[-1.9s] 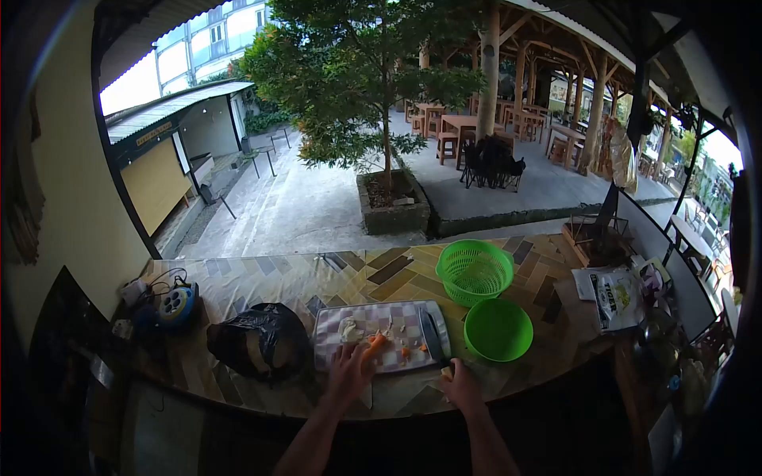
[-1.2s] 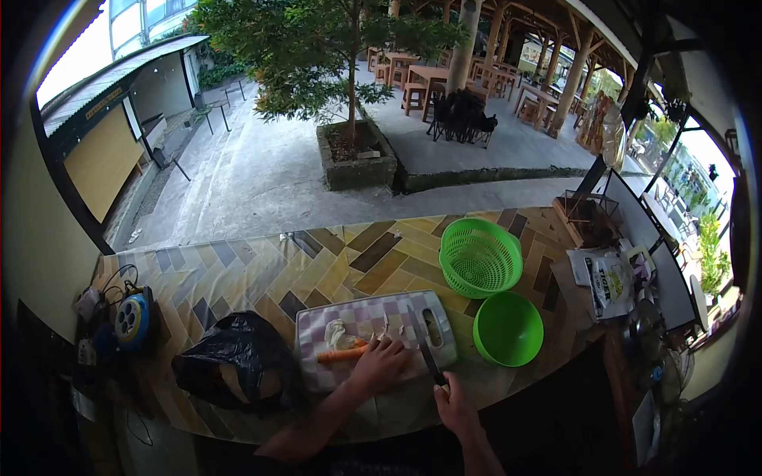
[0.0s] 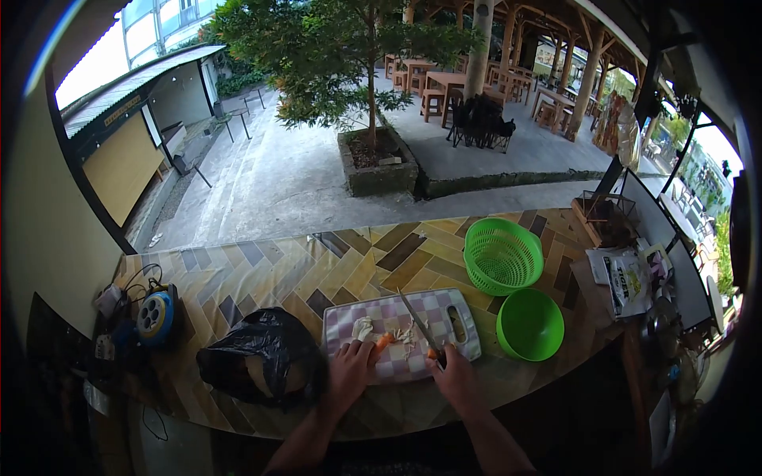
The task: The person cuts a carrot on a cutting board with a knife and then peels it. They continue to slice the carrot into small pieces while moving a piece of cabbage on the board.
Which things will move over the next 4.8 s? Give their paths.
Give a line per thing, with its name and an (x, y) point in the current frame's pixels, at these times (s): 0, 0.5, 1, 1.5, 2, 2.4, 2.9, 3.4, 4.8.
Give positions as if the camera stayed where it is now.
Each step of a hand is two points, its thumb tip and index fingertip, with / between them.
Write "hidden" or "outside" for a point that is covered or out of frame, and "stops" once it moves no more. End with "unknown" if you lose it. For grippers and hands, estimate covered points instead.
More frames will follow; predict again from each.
long orange carrot: (377, 347) (351, 362) (336, 345) (371, 340) (416, 338) (383, 358) (420, 381) (392, 352) (379, 355)
kitchen knife: (421, 327) (438, 320) (362, 346) (456, 340) (463, 334) (488, 317) (410, 383) (374, 376) (356, 378)
pale cabbage piece: (363, 328) (363, 328) (363, 328) (374, 327) (417, 326) (422, 330) stops
small carrot end: (410, 343) (410, 343) (410, 343) (410, 343) (433, 331) (439, 328) stops
small carrot end: (431, 353) (431, 353) (431, 353) (431, 353) (446, 345) stops
left hand: (375, 358)/(373, 346) (354, 370)/(350, 363) (344, 351)/(341, 347) (373, 350)/(369, 335) (421, 346)/(415, 334) (397, 360)/(396, 359) (423, 390)/(427, 386) (381, 354)/(397, 346) (393, 384)/(374, 347)
right hand: (432, 362)/(445, 353) (440, 347)/(451, 344) (378, 377)/(385, 367) (457, 362)/(464, 356) (471, 365)/(475, 364) (488, 356)/(487, 354) (440, 402)/(432, 375) (396, 399)/(404, 357) (388, 398)/(392, 356)

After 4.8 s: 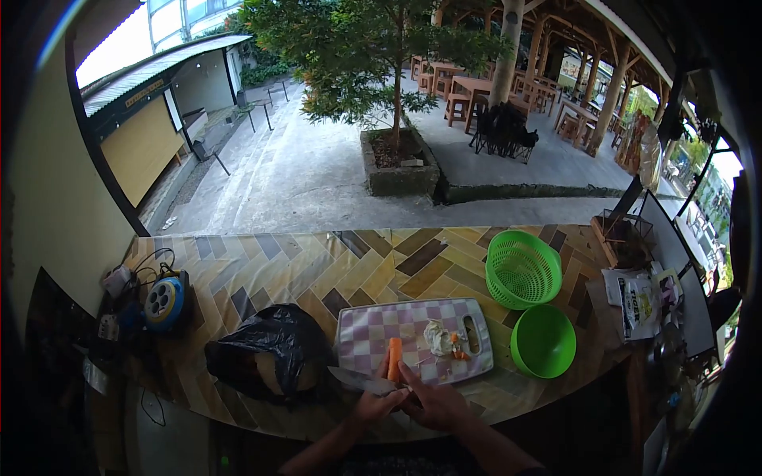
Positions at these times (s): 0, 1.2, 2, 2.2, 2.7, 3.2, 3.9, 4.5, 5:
kitchen knife: (369, 383) (375, 398) (374, 393) (374, 394) (374, 385) (388, 379) (370, 384) stops
left hand: (405, 392)/(389, 352) (423, 408)/(396, 349) (412, 403)/(397, 364) (413, 401)/(401, 358) (402, 397)/(400, 357) (389, 369)/(403, 365) (403, 397)/(393, 365) stops

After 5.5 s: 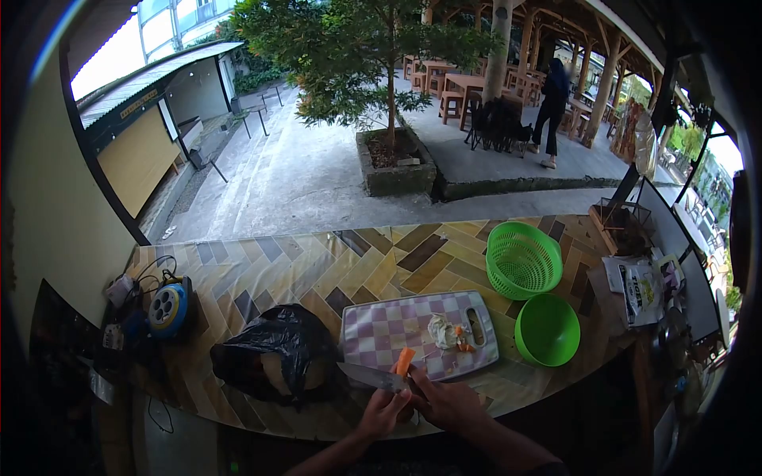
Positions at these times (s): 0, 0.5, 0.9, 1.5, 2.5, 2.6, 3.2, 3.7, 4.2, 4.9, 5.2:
long orange carrot: (402, 365) (402, 377) (412, 374) (413, 357) (425, 347) (422, 349) (399, 357) (411, 354) (414, 358) (406, 354) (405, 352)
kitchen knife: (377, 378) (409, 355) (438, 337) (429, 334) (413, 359) (409, 363) (379, 373) (391, 371) (395, 372) (387, 367) (387, 366)
left hand: (403, 390)/(401, 366) (403, 386)/(407, 365) (407, 383)/(410, 370) (406, 369)/(415, 357) (430, 382)/(424, 363) (424, 380)/(425, 380) (404, 387)/(406, 391) (418, 383)/(420, 370) (422, 385)/(423, 382) (411, 377)/(415, 380) (409, 378)/(401, 356)
right hand: (410, 399)/(412, 368) (419, 386)/(428, 353) (417, 375)/(420, 367) (431, 361)/(436, 353) (443, 380)/(439, 348) (439, 382)/(436, 351) (409, 394)/(408, 358) (426, 392)/(423, 360) (428, 392)/(426, 361) (417, 387)/(420, 353) (416, 387)/(418, 352)

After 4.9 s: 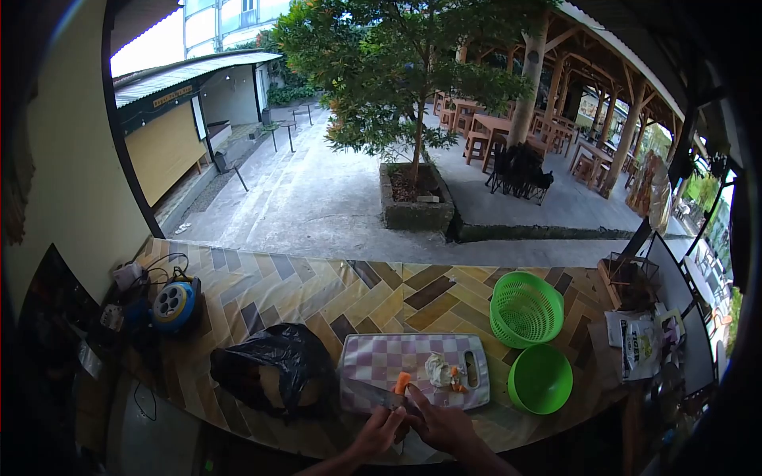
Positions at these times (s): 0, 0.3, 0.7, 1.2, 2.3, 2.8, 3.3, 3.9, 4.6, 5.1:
long orange carrot: (400, 387) (400, 385) (396, 384) (394, 383) (391, 390) (389, 391) (386, 392) (384, 391) (392, 384) (392, 382)
kitchen knife: (381, 396) (381, 395) (377, 395) (373, 390) (371, 400) (364, 404) (362, 402) (362, 402) (371, 394) (370, 392)
left hand: (402, 408)/(405, 412) (400, 409)/(395, 388) (398, 410)/(394, 390) (394, 406)/(397, 409) (391, 407)/(396, 392) (388, 410)/(390, 393) (385, 409)/(392, 405) (385, 414)/(395, 420) (389, 404)/(407, 419) (391, 406)/(401, 400)
right hand: (407, 418)/(414, 388) (405, 419)/(413, 386) (402, 418)/(409, 387) (398, 414)/(407, 382) (397, 423)/(405, 402) (394, 426)/(400, 403) (391, 424)/(397, 400) (390, 424)/(395, 398) (396, 418)/(403, 390) (396, 418)/(404, 391)

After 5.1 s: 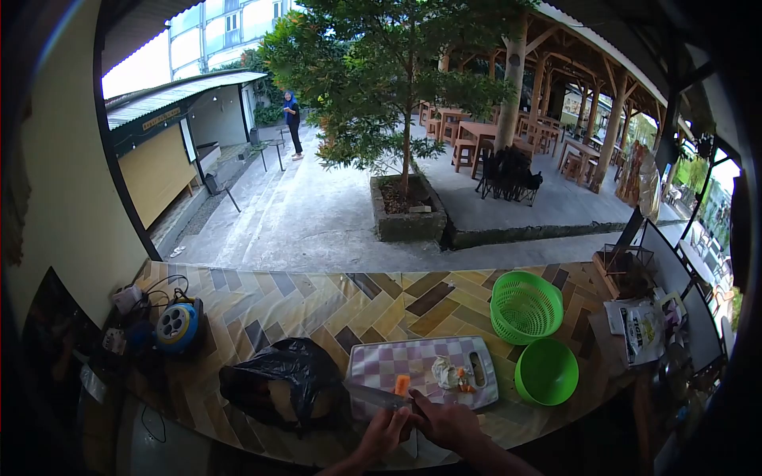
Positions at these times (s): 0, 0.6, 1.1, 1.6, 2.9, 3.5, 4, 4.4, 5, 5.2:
left hand: (403, 409)/(411, 403) (398, 407)/(404, 407) (401, 404)/(405, 409) (403, 407)/(405, 413) (400, 414)/(408, 416) (395, 411)/(403, 419) (399, 409)/(408, 422) (404, 414)/(407, 416) (398, 411)/(412, 425) (399, 409)/(408, 426)

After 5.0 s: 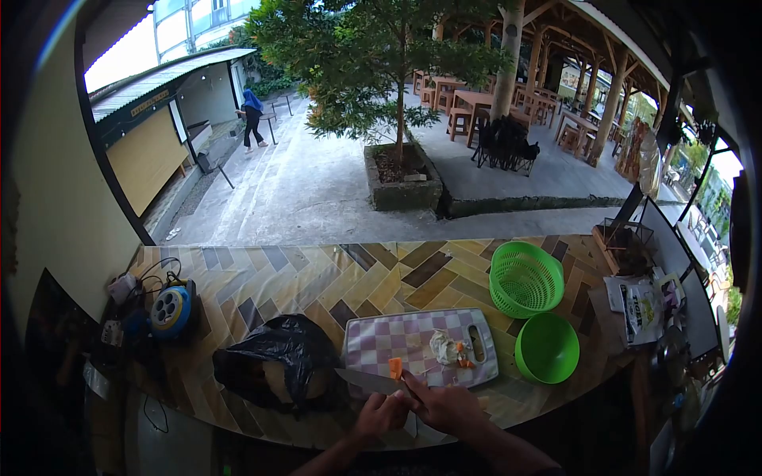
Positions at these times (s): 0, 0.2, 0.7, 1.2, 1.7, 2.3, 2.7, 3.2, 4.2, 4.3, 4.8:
long orange carrot: (395, 370) (397, 370) (396, 370) (392, 379) (394, 379) (398, 379) (404, 384) (400, 379) (388, 377) (387, 380) (402, 372)
kitchen knife: (374, 382) (375, 380) (377, 378) (369, 393) (370, 390) (436, 352) (425, 355) (430, 354) (423, 366) (424, 364) (434, 346)
left hand: (396, 390)/(411, 404) (397, 388)/(407, 406) (400, 390)/(406, 400) (397, 400)/(397, 410) (396, 395)/(398, 415) (394, 391)/(400, 384) (406, 401)/(397, 386) (397, 394)/(399, 383) (389, 388)/(385, 359) (391, 392)/(385, 371) (392, 384)/(407, 377)
right hand: (407, 401)/(408, 375) (409, 401)/(407, 372) (407, 404)/(408, 375) (404, 413)/(405, 386) (404, 409)/(407, 382) (422, 386)/(419, 374) (415, 381)/(418, 378) (423, 378)/(420, 375) (427, 410)/(423, 388) (434, 399)/(450, 365) (451, 381)/(453, 365)

